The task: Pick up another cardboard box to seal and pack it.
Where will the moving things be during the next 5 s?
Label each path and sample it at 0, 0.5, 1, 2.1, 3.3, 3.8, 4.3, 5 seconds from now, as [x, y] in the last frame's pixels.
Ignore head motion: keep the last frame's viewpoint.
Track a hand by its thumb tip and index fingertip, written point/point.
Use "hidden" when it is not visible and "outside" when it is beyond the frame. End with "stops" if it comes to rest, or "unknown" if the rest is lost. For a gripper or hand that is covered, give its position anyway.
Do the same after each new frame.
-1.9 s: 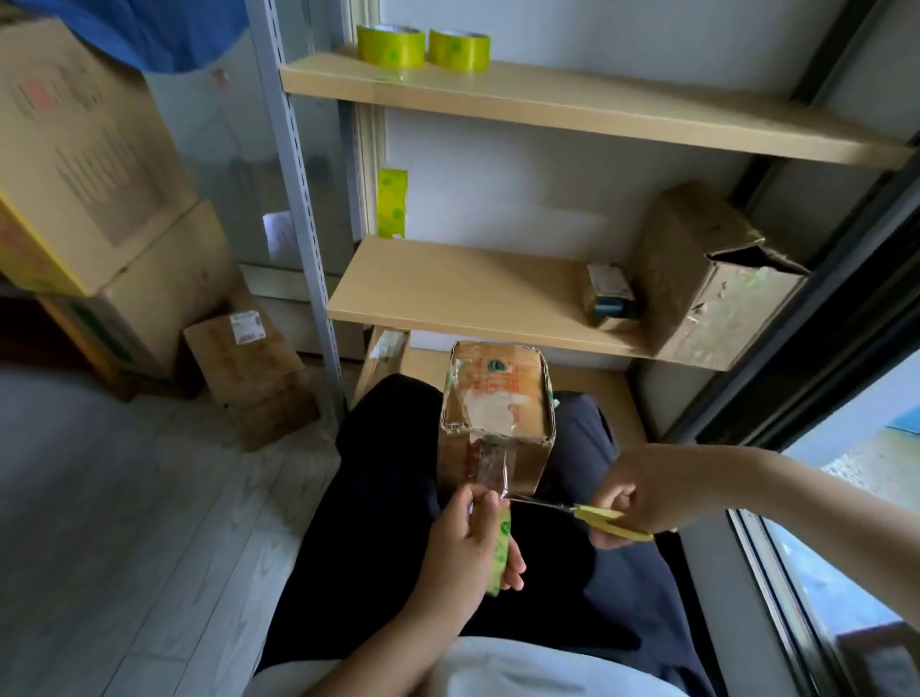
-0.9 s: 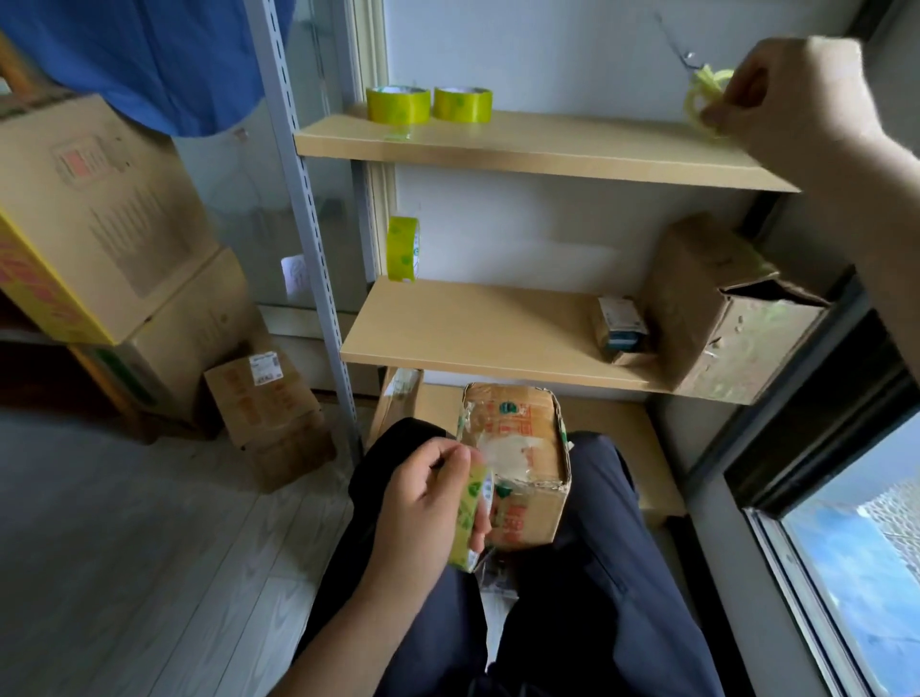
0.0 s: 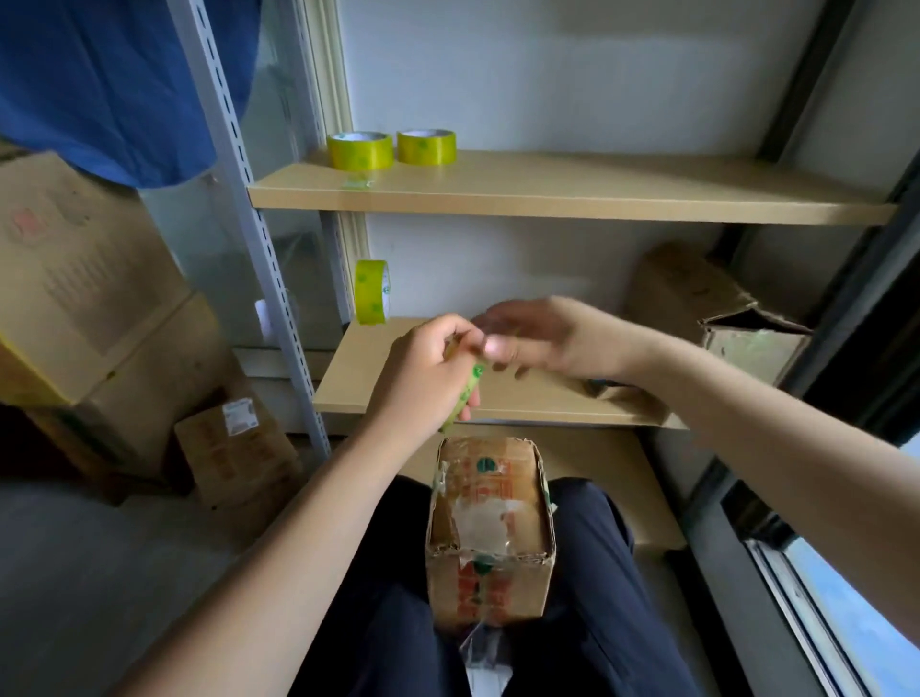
small worn cardboard box with red print: [490, 529] [490, 529] [486, 528] [475, 530] [462, 491] [467, 486] [469, 497] [465, 502]
yellow-handled scissors: [493, 667] [493, 667] [493, 667] [493, 667] [493, 667] [493, 667] outside [487, 693]
thin yellow-green tape roll: [463, 391] [467, 421] [437, 479] [427, 474] [430, 501] [439, 497] [442, 506] [437, 513]
left hand: [477, 336]/[485, 352] [518, 380]/[511, 401] [506, 473]/[463, 469] [491, 471]/[460, 479] [456, 475]/[436, 473] [454, 476]/[443, 480] [451, 479]/[440, 481] [444, 488]/[438, 487]
right hand: [480, 352]/[483, 348] [522, 378]/[525, 386] [535, 495]/[542, 516] [492, 457]/[510, 447] [473, 479]/[474, 477] [496, 653]/[498, 658] outside outside

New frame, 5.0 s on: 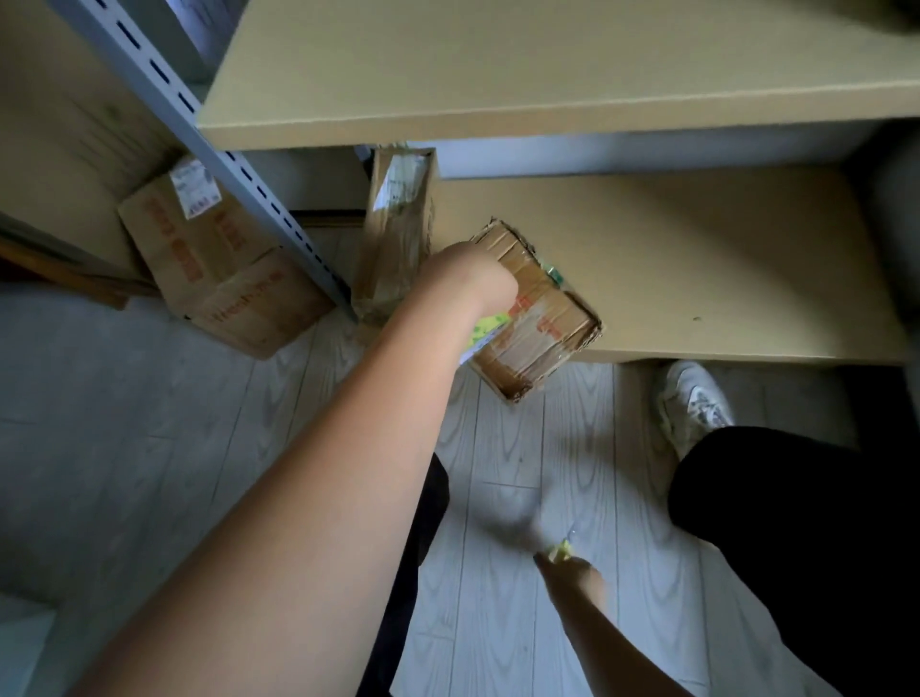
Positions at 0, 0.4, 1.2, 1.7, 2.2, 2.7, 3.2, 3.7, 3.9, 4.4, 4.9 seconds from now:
small worn cardboard box with red print: [535, 316] [527, 296] [530, 286] [536, 270] [530, 272] [543, 273] [543, 273] [525, 268] [535, 270] [547, 269] [561, 261]
yellow-handled scissors: [562, 548] [585, 414] [574, 329] [581, 295] [548, 287] [563, 289] outside outside stops
thin yellow-green tape roll: [483, 333] [481, 300] [463, 286] [463, 265] [456, 277] [455, 267] [470, 265] [470, 257] [471, 254] [452, 274] [421, 285]
left hand: [495, 292]/[483, 289] [510, 276]/[490, 275] [510, 281]/[492, 289] [520, 262]/[495, 270] [515, 267]/[482, 260] [505, 256]/[487, 261] [516, 251]/[495, 250] [509, 240]/[483, 238] [515, 226]/[487, 232] [503, 255]/[484, 262] [480, 262]/[483, 274]
right hand: [539, 552]/[550, 576] [556, 437]/[555, 455] [543, 353]/[539, 388] [575, 282]/[524, 357] [546, 275]/[506, 336] [566, 308]/[550, 325] outside [526, 341]/[532, 245] [586, 316]/[545, 232] [542, 296]/[557, 224] [590, 310]/[582, 190]

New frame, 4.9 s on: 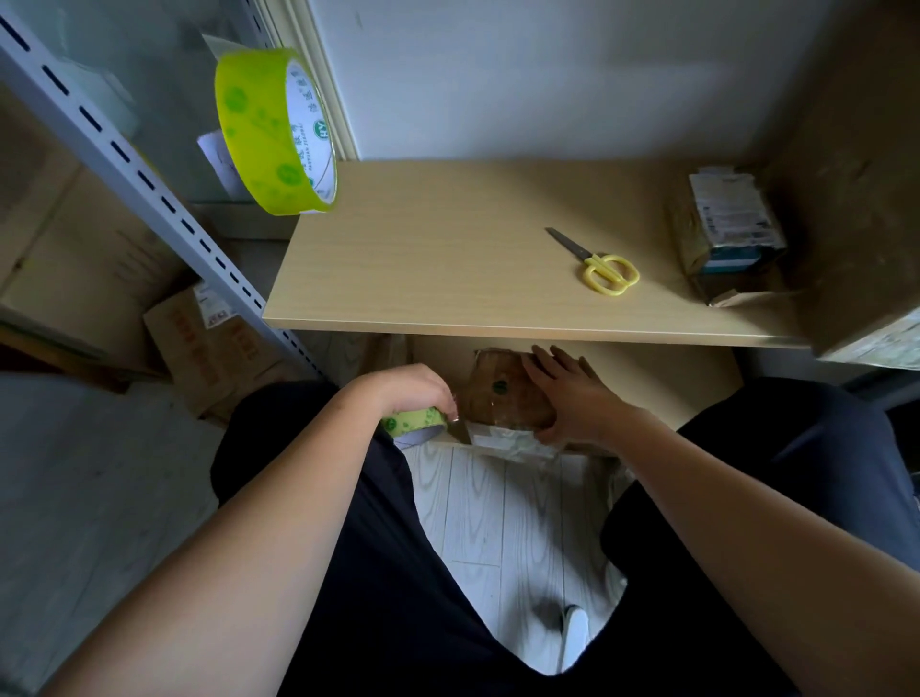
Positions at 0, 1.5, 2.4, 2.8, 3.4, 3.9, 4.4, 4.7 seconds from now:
thin yellow-green tape roll: [413, 425] [484, 494] [511, 494] [515, 466] [402, 414] [405, 396] [423, 399] [436, 402]
left hand: [453, 410]/[456, 417] [516, 448]/[520, 449] [540, 447]/[535, 480] [539, 451]/[532, 445] [428, 394]/[390, 416] [429, 381]/[396, 396] [441, 382]/[422, 395] [434, 391]/[433, 395]
right hand: [530, 439]/[524, 353] [536, 446]/[516, 443] [537, 452]/[546, 465] [543, 425]/[546, 431] [607, 427]/[610, 441] [587, 423]/[590, 428] [567, 425]/[563, 432] [554, 418]/[553, 427]

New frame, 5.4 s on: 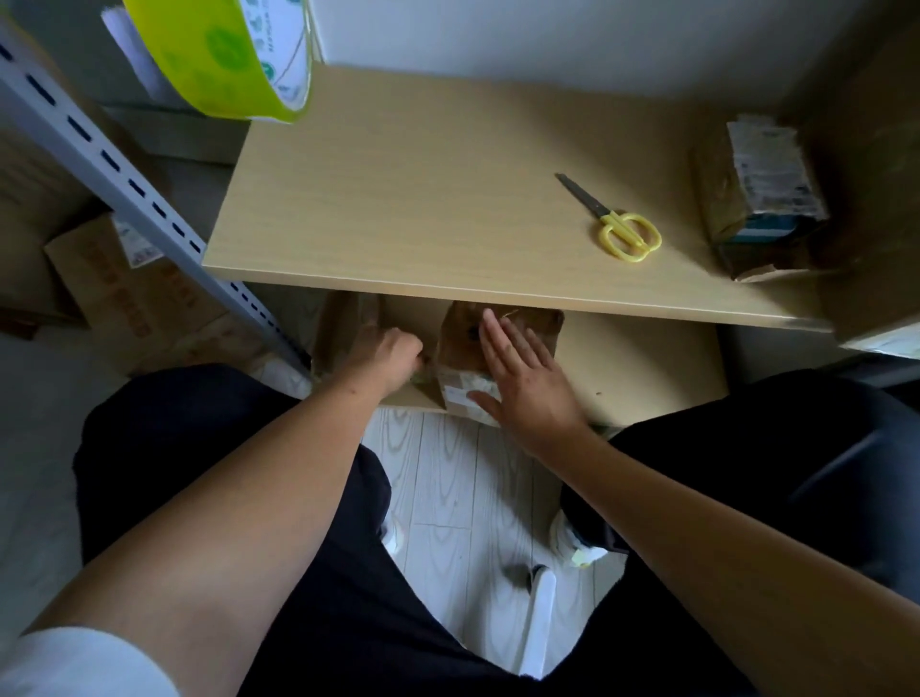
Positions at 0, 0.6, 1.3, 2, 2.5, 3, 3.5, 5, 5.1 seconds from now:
small worn cardboard box with red print: [492, 359] [534, 357] [522, 360] [522, 360] [522, 360] [522, 360] [522, 360] [563, 360] [550, 355]
yellow-handled scissors: [612, 220] [612, 220] [608, 219] [486, 471] [467, 437] [468, 436] [567, 254] [627, 216] [627, 216]
thin yellow-green tape roll: [417, 366] [428, 391] [435, 397] [404, 406] [398, 400] [390, 401] [380, 403] [387, 414] [392, 415]
left hand: [418, 355]/[408, 368] [443, 371]/[420, 390] [438, 383]/[430, 378] [434, 372]/[438, 378] [432, 368]/[434, 374] [423, 368]/[425, 379] [410, 366]/[414, 376] [421, 376]/[420, 388] [425, 379]/[426, 388]
right hand: [474, 382]/[486, 324] [482, 394]/[471, 368] [639, 227]/[644, 208] [488, 504]/[482, 502] [454, 445]/[443, 464] [470, 446]/[458, 465] [587, 278]/[586, 269] [527, 375]/[515, 323] [531, 401]/[506, 348]

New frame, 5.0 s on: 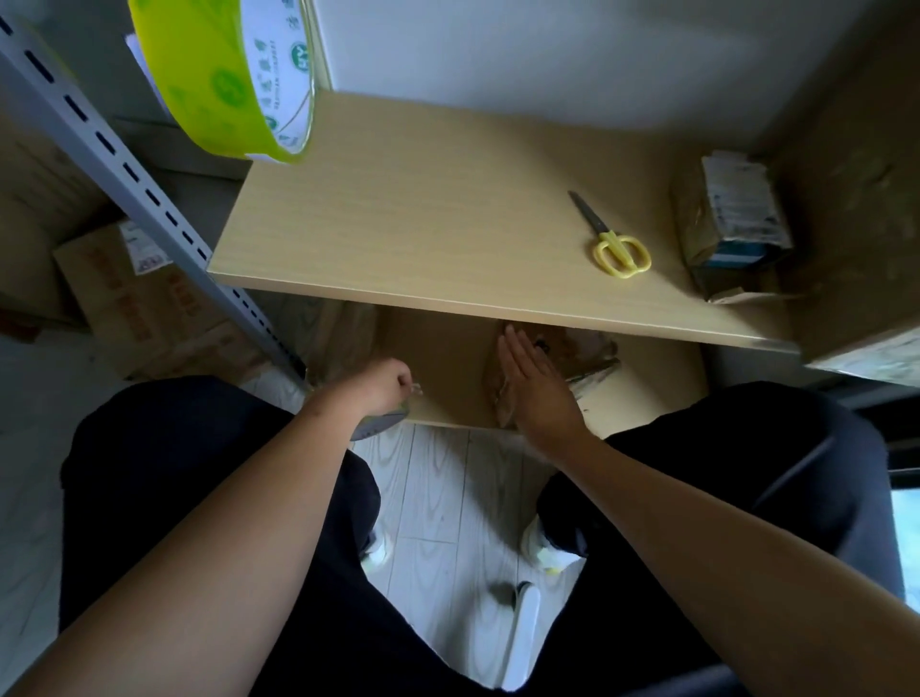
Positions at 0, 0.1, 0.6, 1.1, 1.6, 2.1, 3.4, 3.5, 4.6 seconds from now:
thin yellow-green tape roll: [378, 421] [382, 422] [428, 428] [450, 432] [444, 432] [453, 433] [510, 385] [519, 390] [529, 411]
left hand: [412, 385]/[411, 396] [416, 388]/[416, 397] [458, 385]/[461, 398] [475, 386]/[481, 401] [470, 386]/[478, 395] [485, 390]/[491, 399] [538, 385]/[552, 360] [543, 389]/[559, 350] [539, 427]/[561, 360]
right hand: [515, 387]/[504, 337] [517, 413]/[494, 360] [582, 397]/[541, 353] [515, 367]/[587, 351] [522, 384]/[579, 324] [555, 367]/[570, 334] [584, 392]/[571, 405] [561, 390]/[543, 400] [564, 401]/[558, 402]

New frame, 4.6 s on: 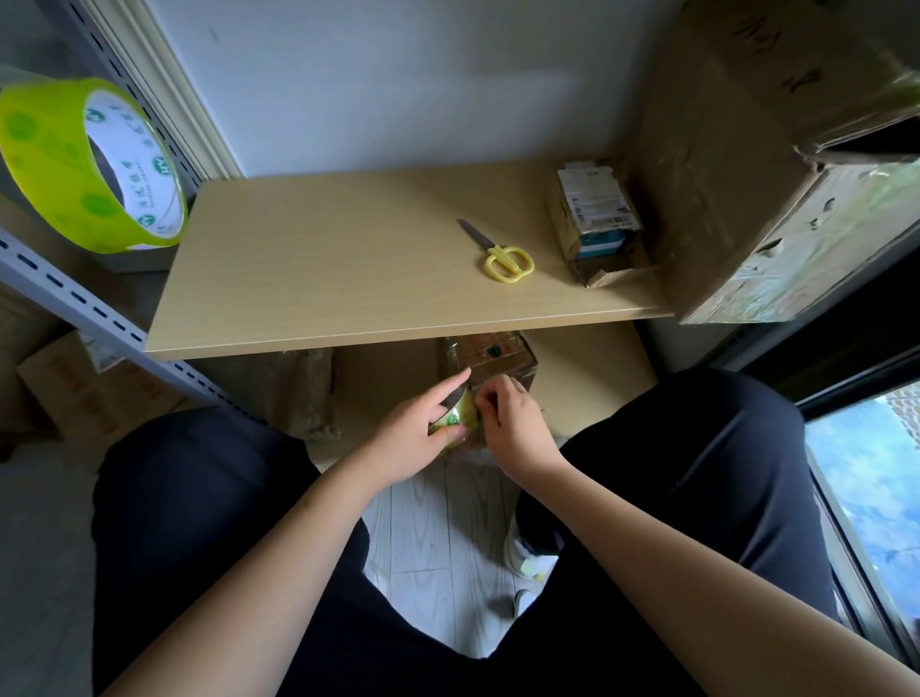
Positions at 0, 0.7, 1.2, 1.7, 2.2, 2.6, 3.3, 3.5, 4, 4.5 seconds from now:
thin yellow-green tape roll: [454, 415] [454, 430] [411, 431] [384, 385] [408, 383] [413, 381] [396, 427] [399, 403] [407, 388] [409, 363]
left hand: [465, 428]/[472, 364] [455, 438]/[460, 382] [437, 433]/[432, 416] [407, 391]/[399, 343] [443, 386]/[421, 371] [452, 379]/[428, 362] [438, 410]/[433, 342] [440, 395]/[415, 363] [428, 387]/[393, 399] [427, 366]/[393, 374]
right hand: [486, 401]/[480, 403] [471, 419]/[471, 419] [524, 389]/[521, 393] [496, 386]/[498, 391] [523, 379]/[519, 377] [531, 379]/[539, 382] [528, 370]/[530, 369] [536, 368]/[537, 372] [540, 380]/[539, 387] [539, 380]/[530, 383]

